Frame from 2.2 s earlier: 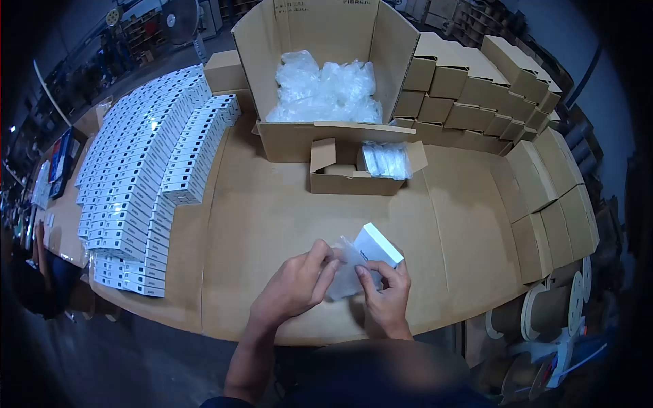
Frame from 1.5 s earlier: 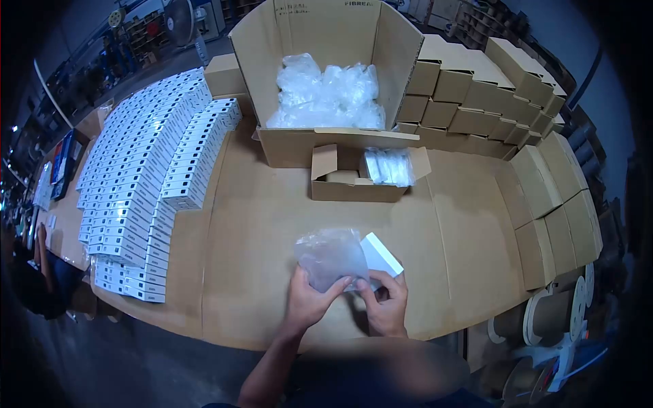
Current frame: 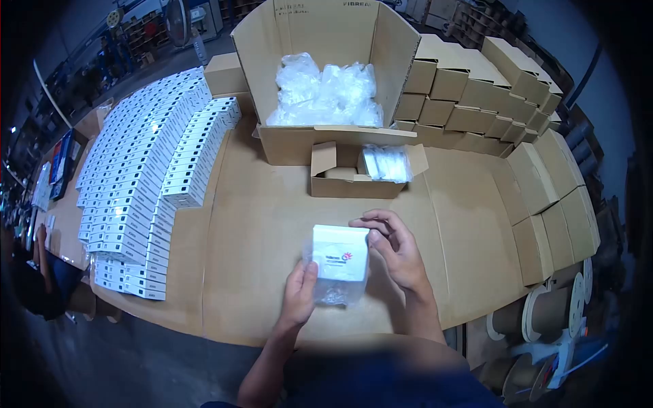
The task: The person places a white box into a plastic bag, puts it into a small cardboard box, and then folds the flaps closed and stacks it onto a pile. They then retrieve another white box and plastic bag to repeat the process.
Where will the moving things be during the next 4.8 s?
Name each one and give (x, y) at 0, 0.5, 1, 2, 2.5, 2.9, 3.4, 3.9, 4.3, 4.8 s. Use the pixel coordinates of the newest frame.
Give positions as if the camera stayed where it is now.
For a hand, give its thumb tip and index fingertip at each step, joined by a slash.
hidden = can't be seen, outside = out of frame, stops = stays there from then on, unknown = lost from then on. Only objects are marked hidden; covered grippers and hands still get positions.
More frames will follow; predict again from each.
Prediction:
small white box with logo: (340, 253) (340, 267) (342, 261) (340, 264) (346, 258) (410, 204) (384, 162) (366, 155) (358, 163) (361, 157)
clear plastic bag: (338, 271) (339, 261) (338, 257) (337, 262) (343, 258) (408, 202) (384, 160) (366, 153) (359, 162) (360, 155)
left hand: (310, 263)/(326, 255) (305, 259)/(322, 243) (322, 260)/(326, 243) (305, 249)/(307, 238) (333, 266)/(337, 251) (359, 207)/(355, 176) (352, 214)/(361, 187) (346, 216)/(356, 190) (344, 219)/(353, 193) (339, 226)/(347, 194)
right hand: (368, 230)/(365, 222) (370, 249)/(366, 247) (347, 266)/(349, 248) (345, 272)/(344, 255) (359, 270)/(358, 251) (425, 217)/(432, 212) (397, 185)/(404, 175) (366, 168)/(372, 160) (364, 173)/(369, 173) (361, 171)/(371, 166)

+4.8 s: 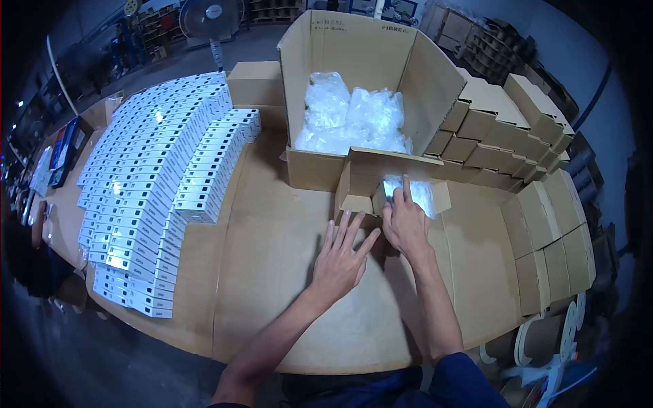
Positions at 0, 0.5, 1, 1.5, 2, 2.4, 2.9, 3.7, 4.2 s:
small white box with logo: (194, 214) (194, 214) (196, 217) (226, 221) (408, 117) (405, 112) (395, 173) (380, 290) (382, 274)
clear plastic bag: hidden hidden hidden hidden hidden (361, 110) (387, 214) (359, 292) (356, 302)
left hand: (363, 259)/(376, 230) (213, 243)/(195, 213) (191, 234)/(183, 211) (216, 245)/(217, 229) (339, 129)/(337, 112) (355, 110)/(347, 106) (384, 173)/(374, 170) (344, 290)/(341, 293) (328, 294)/(333, 296)
right hand: (388, 206)/(398, 201) (288, 207)/(280, 178) (221, 223)/(207, 197) (236, 223)/(231, 207) (404, 125)/(395, 118) (389, 123)/(397, 103) (411, 187)/(399, 195) (399, 291)/(377, 293) (380, 294)/(372, 294)

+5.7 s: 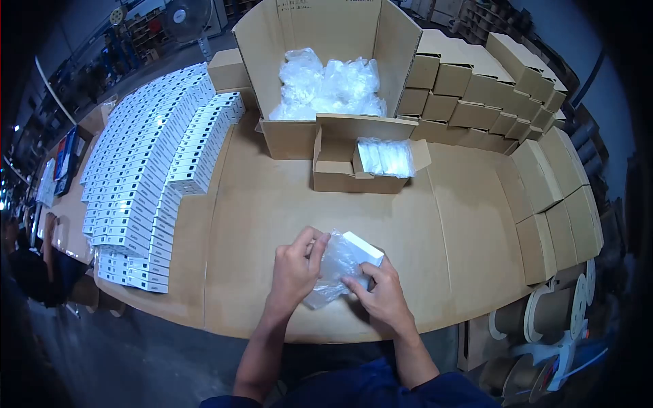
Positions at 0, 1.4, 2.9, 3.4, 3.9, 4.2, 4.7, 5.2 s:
small white box with logo: (358, 257) (379, 228) (352, 242) (334, 243) (334, 248) (335, 264) (336, 263) (331, 266)
left hand: (325, 238)/(323, 246) (343, 288)/(332, 267) (341, 285)/(324, 260) (329, 274)/(325, 255) (307, 261)/(317, 252) (305, 259)/(321, 247) (319, 262)/(322, 244) (308, 254)/(317, 254)
right hand: (348, 275)/(357, 276) (382, 242)/(395, 217) (372, 249)/(359, 251) (353, 237)/(335, 233) (360, 254)/(360, 252) (363, 251)/(362, 248) (341, 270)/(341, 253) (385, 239)/(376, 236)

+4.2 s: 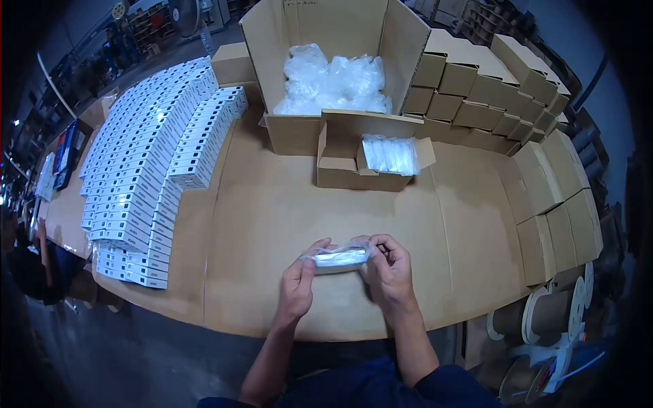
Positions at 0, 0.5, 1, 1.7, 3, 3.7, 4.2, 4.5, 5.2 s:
small white box with logo: (339, 261) (340, 260) (335, 263) (342, 264) (362, 150) (359, 152) stops
clear plastic bag: (337, 257) (336, 259) (333, 258) (337, 262) (362, 148) (359, 150) stops
small white box with logo: (188, 182) (188, 182) (188, 182) (188, 182) (188, 182) (188, 182) (188, 182) (189, 177) (254, 144)
left hand: (309, 256)/(325, 243) (323, 259)/(326, 240) (311, 251)/(320, 251) (314, 255)/(305, 228) (313, 207)/(318, 166) (264, 214)/(259, 171) (191, 198)/(177, 167) (183, 195)/(177, 171) (227, 171)/(234, 146)
right hand: (367, 248)/(366, 245) (345, 267)/(345, 250) (390, 236)/(381, 233) (348, 271)/(346, 252) (361, 162)/(367, 156) (348, 159)/(353, 142) (214, 180)/(197, 159) (213, 181)/(195, 159) (248, 139)/(239, 135)

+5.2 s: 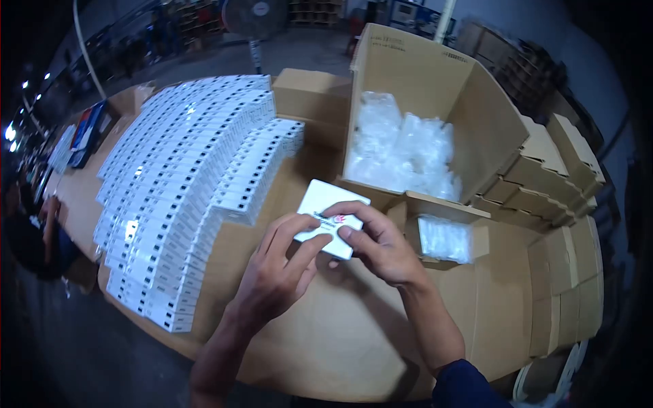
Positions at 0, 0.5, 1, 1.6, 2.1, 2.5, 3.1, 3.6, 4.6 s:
small white box with logo: (332, 218) (475, 126) (464, 125) (440, 106) (469, 99) (468, 205) (417, 313) (414, 327) (410, 333)
clear plastic bag: hidden hidden (410, 123) (414, 122) (440, 98) (452, 204) (396, 349) (400, 362) (392, 347)
left hand: (307, 257)/(326, 237) (408, 148)/(410, 136) (406, 110)/(409, 98) (411, 91)/(406, 90) (434, 83)/(410, 82) (425, 178)/(423, 198) (371, 329)/(369, 322) (402, 350)/(406, 344) (383, 336)/(379, 331)
right hand: (340, 228)/(325, 216) (472, 136)/(467, 120) (452, 136)/(454, 122) (436, 117)/(437, 113) (464, 98)/(455, 104) (463, 229)/(460, 226) (411, 342)/(406, 339) (403, 353)/(407, 347) (402, 356)/(405, 351)

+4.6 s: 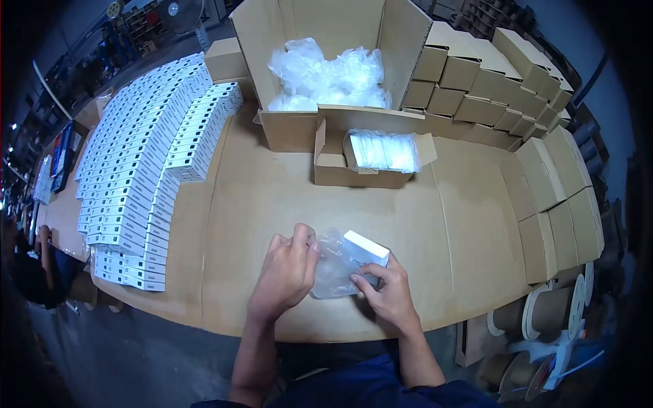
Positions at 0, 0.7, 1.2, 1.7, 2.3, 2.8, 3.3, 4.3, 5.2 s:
small white box with logo: (364, 255) (370, 253) (391, 200) (344, 231) (318, 238) (324, 260) (329, 255) (331, 258) (324, 230)
clear plastic bag: (335, 265) (329, 252) (338, 261) (333, 263) (317, 266) (322, 253) (325, 253) (328, 254) (319, 230)
left hand: (316, 249)/(312, 245) (345, 276)/(319, 236) (340, 282)/(320, 251) (340, 279)/(316, 248) (291, 254)/(300, 239) (286, 253)/(304, 239) (313, 255)/(315, 235) (294, 240)/(306, 245) (314, 242)/(313, 215)
right hand: (354, 278)/(357, 273) (355, 273)/(360, 268) (401, 220)/(433, 191) (356, 225)/(366, 207) (358, 231)/(355, 218) (357, 240)/(353, 236) (338, 263)/(336, 244) (344, 265)/(339, 246) (349, 245)/(346, 235)

